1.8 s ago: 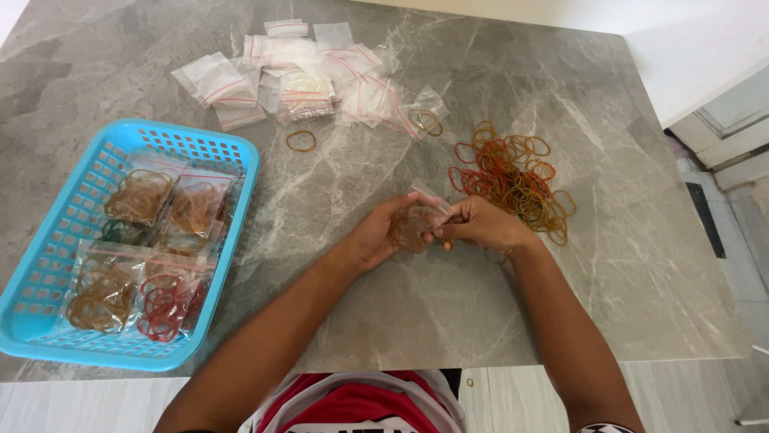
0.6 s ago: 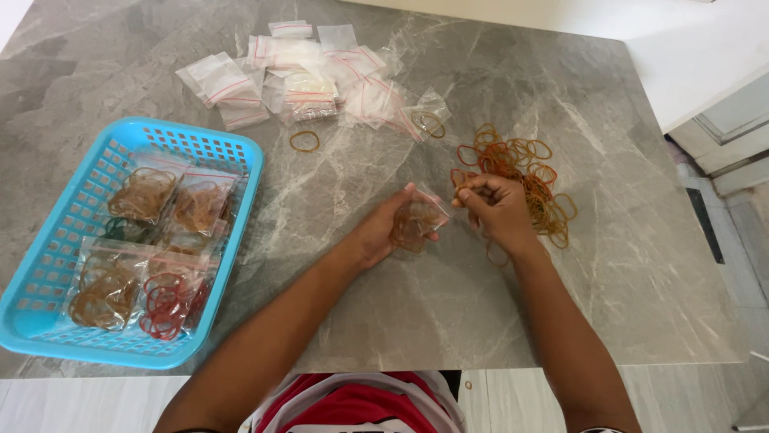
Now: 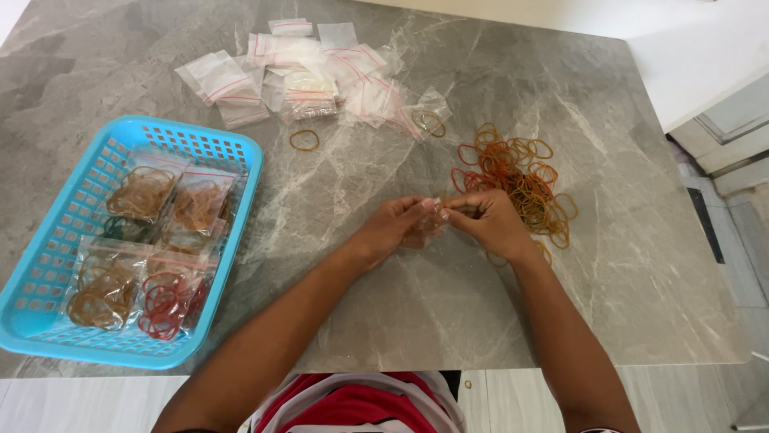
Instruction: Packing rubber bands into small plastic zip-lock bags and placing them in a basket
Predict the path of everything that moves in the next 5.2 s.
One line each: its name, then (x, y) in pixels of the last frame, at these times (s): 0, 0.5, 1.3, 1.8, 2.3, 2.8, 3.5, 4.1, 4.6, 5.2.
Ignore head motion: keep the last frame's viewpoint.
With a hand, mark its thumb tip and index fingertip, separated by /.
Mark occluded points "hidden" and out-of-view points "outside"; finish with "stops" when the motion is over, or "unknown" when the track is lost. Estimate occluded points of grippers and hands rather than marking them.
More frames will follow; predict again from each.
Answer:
clear zip bag of brown rubber bands: (422, 225) (425, 224) (424, 226) (421, 231) (421, 223) (424, 222) (441, 209) (428, 242) (417, 232) (418, 231)
brown rubber band: hidden hidden hidden hidden hidden hidden hidden hidden (538, 171) (555, 163)
left hand: (434, 200)/(442, 208) (434, 205)/(441, 210) (430, 193)/(438, 221) (428, 201)/(437, 220) (426, 187)/(437, 214) (428, 194)/(443, 211) (442, 215)/(445, 210) (429, 202)/(457, 230) (405, 185)/(447, 212) (404, 184)/(446, 210)
right hand: (441, 213)/(438, 207) (444, 231)/(434, 242) (454, 221)/(441, 206) (422, 245)/(408, 224) (445, 218)/(436, 205) (441, 231)/(426, 218) (454, 193)/(453, 187) (454, 197)/(449, 188) (536, 171)/(540, 171) (553, 163)/(553, 155)

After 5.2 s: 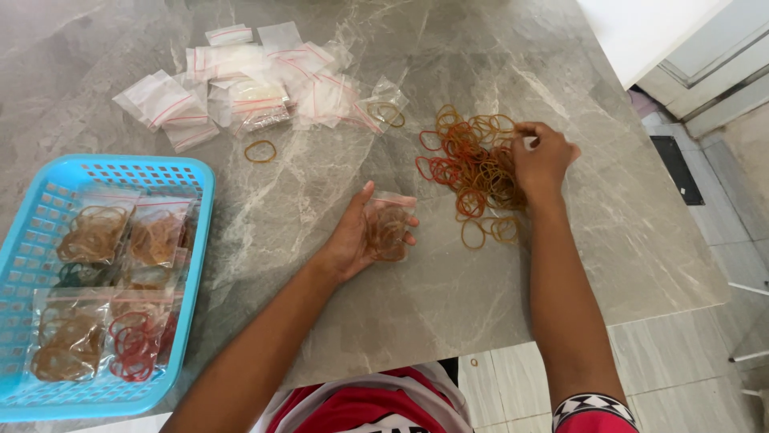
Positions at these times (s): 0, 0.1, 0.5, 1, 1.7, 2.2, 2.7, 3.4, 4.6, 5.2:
clear zip bag of brown rubber bands: (388, 227) (383, 219) (367, 204) (373, 212) (370, 210) (374, 212) (379, 217) (368, 201) (393, 223) (392, 228)
brown rubber band: (518, 136) (524, 129) (421, 178) (407, 191) (408, 206) (403, 220) (404, 226) (437, 166) (408, 197) hidden
left hand: (365, 182)/(413, 201) (357, 179)/(405, 195) (336, 176)/(384, 173) (338, 176)/(396, 188) (329, 175)/(388, 182) (341, 176)/(396, 184) (357, 182)/(405, 194) (342, 180)/(383, 169) (407, 206)/(407, 220) (407, 206)/(403, 222)
right hand: (516, 136)/(515, 128) (520, 128)/(519, 117) (419, 175)/(414, 161) (403, 190)/(403, 179) (428, 188)/(414, 179) (410, 220)/(406, 226) (405, 229)/(402, 232) (436, 174)/(438, 172) (403, 205)/(393, 203) (403, 241)/(399, 235)

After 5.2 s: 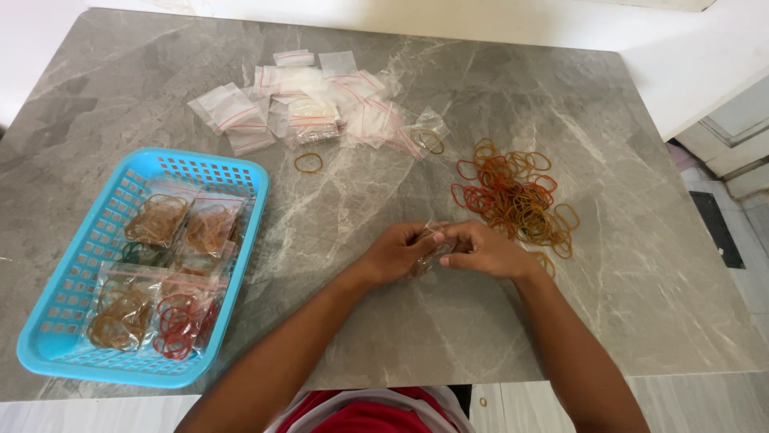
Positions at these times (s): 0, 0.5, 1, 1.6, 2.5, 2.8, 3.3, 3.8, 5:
clear zip bag of brown rubber bands: (425, 249) (429, 258) (426, 248) (425, 249) (424, 247) (422, 243) (426, 241) (426, 239) (431, 232)
left hand: (442, 229)/(437, 244) (448, 244)/(451, 258) (435, 225)/(446, 227) (441, 225)/(444, 239) (435, 220)/(444, 234) (439, 220)/(446, 239) (438, 219)/(441, 241) (434, 217)/(447, 234) (427, 214)/(433, 208)
right hand: (435, 262)/(431, 256) (433, 273)/(439, 272) (452, 232)/(444, 218) (434, 246)/(431, 249) (444, 234)/(432, 216) (436, 246)/(425, 226) (436, 249)/(429, 239) (439, 245)/(431, 236) (440, 229)/(432, 220)

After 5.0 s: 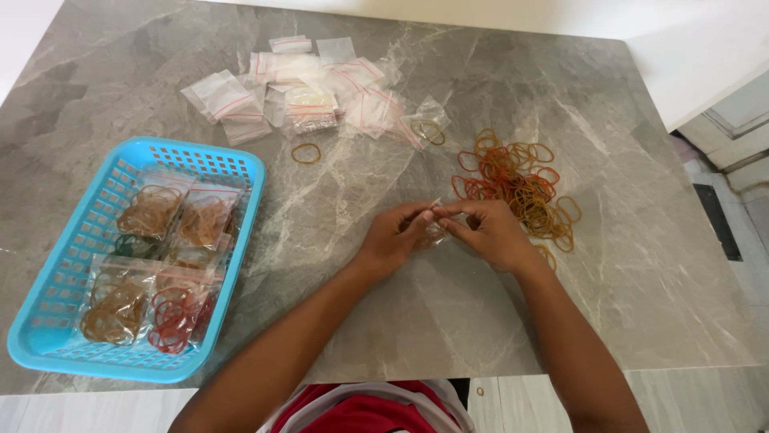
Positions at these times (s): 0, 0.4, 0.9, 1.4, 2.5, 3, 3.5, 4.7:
clear zip bag of brown rubber bands: (431, 226) (428, 227) (423, 222) (420, 223) (415, 230) (411, 228) (416, 224) (423, 221)
left hand: (428, 207)/(433, 201) (425, 207)/(432, 204) (412, 196)/(425, 195) (418, 199)/(419, 206) (419, 208)/(419, 210) (423, 210)/(421, 209) (417, 205)/(416, 206) (417, 200)/(415, 202)
right hand: (441, 223)/(432, 213) (439, 221)/(431, 210) (444, 211)/(445, 188) (441, 211)/(443, 206) (430, 215)/(433, 213) (431, 215)/(431, 213) (438, 208)/(437, 207) (444, 202)/(444, 198)

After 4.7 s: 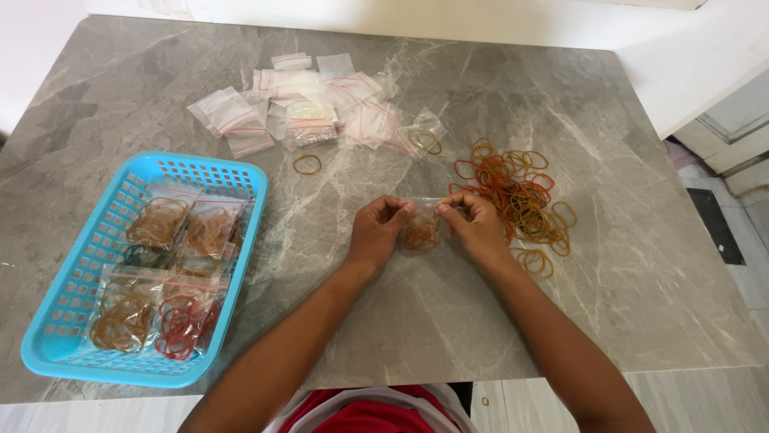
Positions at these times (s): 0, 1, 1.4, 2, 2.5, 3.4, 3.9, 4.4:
left hand: (413, 206)/(412, 207) (415, 205)/(411, 209) (422, 208)/(413, 218) (422, 209)/(418, 219) (416, 202)/(410, 207) (415, 209)/(410, 206) (417, 204)/(409, 201) (413, 215)/(401, 193)
right hand: (440, 207)/(440, 204) (442, 200)/(430, 203) (432, 204)/(423, 218) (432, 204)/(423, 219) (423, 207)/(420, 213) (427, 206)/(427, 203) (439, 198)/(437, 198) (431, 205)/(434, 197)

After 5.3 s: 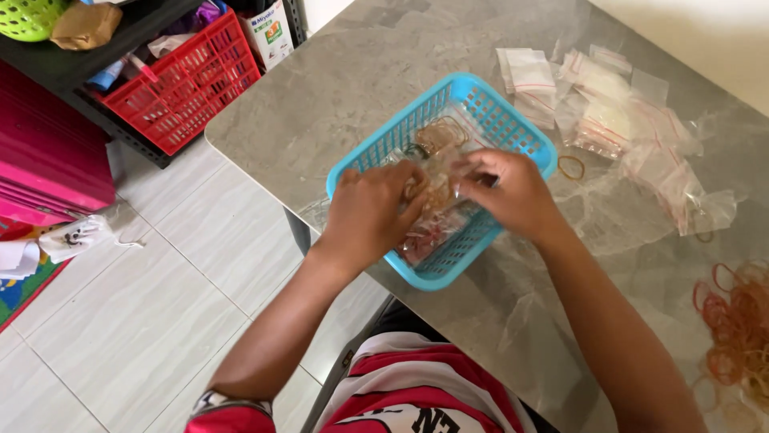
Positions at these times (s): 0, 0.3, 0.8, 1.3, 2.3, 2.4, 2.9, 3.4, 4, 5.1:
clear zip bag of brown rubber bands: (440, 184) (416, 170) (401, 167) (424, 177) (433, 183) (441, 179) stops
empty clear zip bag: hidden hidden hidden hidden hidden hidden hidden (591, 147) (607, 268) (602, 255)
left hand: (427, 198)/(416, 183) (393, 185)/(383, 161) (388, 210)/(383, 184) (414, 214)/(404, 187) (447, 235)/(443, 197) (494, 248)/(486, 200) (548, 312)/(542, 290) (552, 293)/(551, 274) (606, 226)/(594, 226) (611, 243)/(600, 240)
right hand: (450, 187)/(455, 165) (423, 168)/(423, 149) (415, 173)/(403, 149) (437, 155)/(432, 140) (455, 181)/(456, 172) (487, 151)/(492, 142) (561, 125)/(571, 107) (575, 142)/(578, 136) (635, 269)/(631, 272) (625, 258)/(627, 250)

